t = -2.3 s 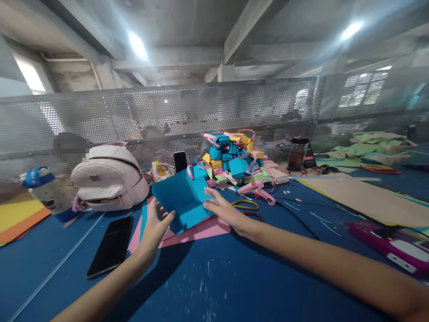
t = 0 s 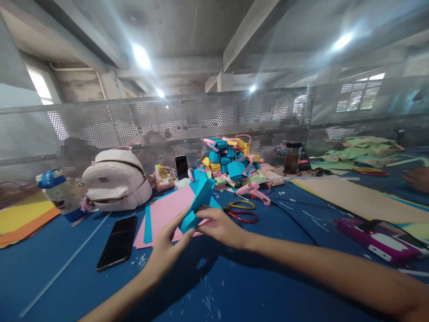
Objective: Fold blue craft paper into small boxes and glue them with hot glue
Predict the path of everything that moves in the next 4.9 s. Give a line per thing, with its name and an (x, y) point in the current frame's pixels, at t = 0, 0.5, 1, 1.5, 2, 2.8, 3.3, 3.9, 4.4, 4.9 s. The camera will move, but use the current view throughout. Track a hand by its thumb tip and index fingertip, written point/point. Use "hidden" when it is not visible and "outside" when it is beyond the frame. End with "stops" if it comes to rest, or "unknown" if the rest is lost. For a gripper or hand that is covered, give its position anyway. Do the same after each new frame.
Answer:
left hand: (195, 228)/(194, 208) (195, 220)/(195, 200) (198, 218)/(193, 193) (199, 222)/(195, 202) (197, 225)/(203, 210) (184, 206)/(178, 193) (191, 211)/(184, 198) (194, 214)/(185, 196) (196, 219)/(197, 216) (193, 216)/(191, 207)
right hand: (191, 228)/(189, 230) (196, 215)/(192, 214) (197, 196)/(198, 213) (196, 202)/(194, 217) (201, 208)/(194, 222) (204, 200)/(205, 212) (208, 196)/(207, 196) (212, 196)/(206, 195) (210, 198)/(205, 202) unknown

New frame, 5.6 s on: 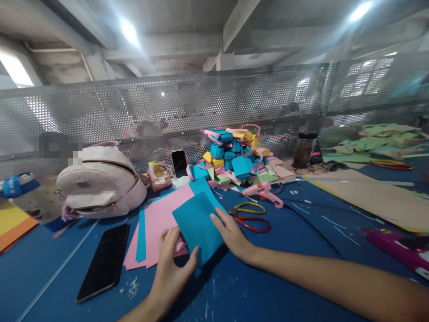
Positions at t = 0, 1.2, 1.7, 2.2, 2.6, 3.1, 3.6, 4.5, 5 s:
folded blue craft paper: (200, 226) (209, 269) (208, 269) (209, 272) (209, 275) (209, 265) (206, 233) (203, 247) (205, 248)
left hand: (195, 244)/(190, 228) (178, 274)/(193, 263) unknown
right hand: (210, 215)/(208, 207) (218, 250)/(220, 257) (220, 260)/(213, 258) (227, 261)/(215, 261) (229, 267)/(218, 265) (233, 264)/(209, 259) (222, 237)/(213, 240) (215, 251)/(213, 253) (217, 253)/(215, 255)

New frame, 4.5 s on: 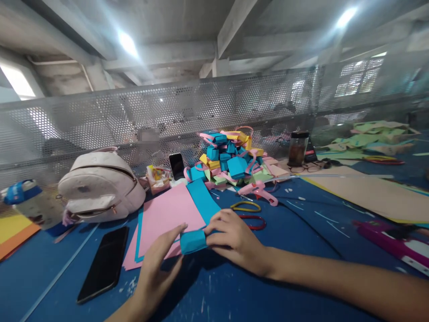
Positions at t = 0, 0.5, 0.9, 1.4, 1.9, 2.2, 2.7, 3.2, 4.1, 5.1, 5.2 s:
folded blue craft paper: (196, 241) (197, 242) (194, 237) (196, 236) (192, 236) (190, 231) (181, 230) stops
pink hot glue gun: (258, 191) (258, 191) (258, 191) (258, 191) (257, 189) (250, 188) (220, 222) (217, 225) (217, 224) (223, 222) (224, 221)
left hand: (179, 250)/(185, 229) (183, 249)/(195, 237) (186, 249)/(186, 233) (177, 240)/(180, 225) (171, 242)/(174, 225) (172, 240)/(172, 225) (173, 240)/(174, 226) stops
right hand: (206, 245)/(205, 247) (207, 246)/(206, 248) (207, 239)/(204, 237) (266, 203)/(275, 203) (254, 197)/(262, 199) (244, 198)/(259, 204) (213, 235)/(218, 236) (210, 236)/(210, 236) (213, 236)/(220, 241) (220, 233)/(233, 240) (222, 232)/(234, 239)

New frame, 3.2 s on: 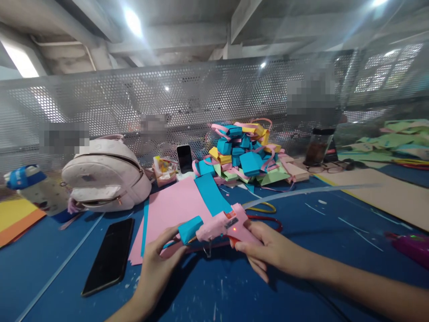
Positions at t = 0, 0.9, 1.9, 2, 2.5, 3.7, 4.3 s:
pink hot glue gun: (231, 225) (234, 225) (244, 226) (245, 225) (252, 225) (261, 229) (260, 234)
right hand: (231, 243)/(228, 241) (235, 243)/(241, 248) (245, 242)/(257, 250) (247, 241)/(259, 248) (253, 240)/(260, 245) (260, 244)/(261, 247) (257, 250)/(264, 253)

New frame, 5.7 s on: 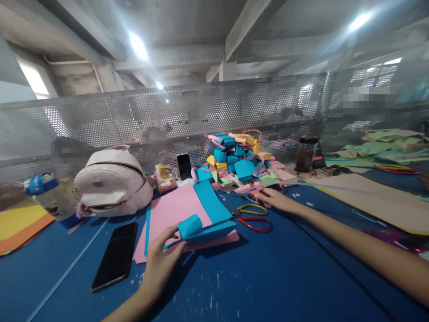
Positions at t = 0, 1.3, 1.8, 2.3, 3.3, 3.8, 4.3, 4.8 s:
left hand: (185, 239)/(184, 227) (187, 236)/(185, 224) (187, 237)/(186, 226) (187, 239)/(187, 226) (188, 237)/(188, 220) (192, 244)/(197, 229) stops

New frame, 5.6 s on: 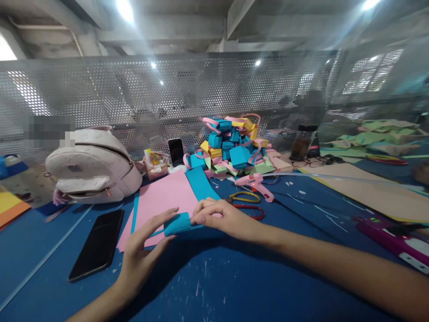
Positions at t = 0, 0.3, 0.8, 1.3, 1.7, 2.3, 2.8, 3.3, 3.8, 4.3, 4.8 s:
folded blue craft paper: (186, 226) (193, 235) (195, 238) (195, 237) (195, 238) (193, 241) (192, 243) (192, 243) (191, 239) (191, 237) (189, 235)
left hand: (173, 235)/(176, 214) (172, 238)/(177, 220) (173, 238)/(178, 220) (171, 236)/(175, 219) (174, 236)/(179, 221) (177, 240)/(184, 228) (176, 242)/(186, 230) (175, 241)/(185, 232) (171, 237)/(182, 229) (169, 236)/(181, 227) (169, 236)/(170, 237)
right hand: (193, 219)/(191, 231) (201, 217)/(187, 236) (205, 216)/(185, 240) (204, 216)/(186, 232) (200, 239)/(189, 230) (195, 238)/(193, 233) (196, 238)/(195, 233) (196, 237)/(198, 234) (197, 232)/(199, 230) stops

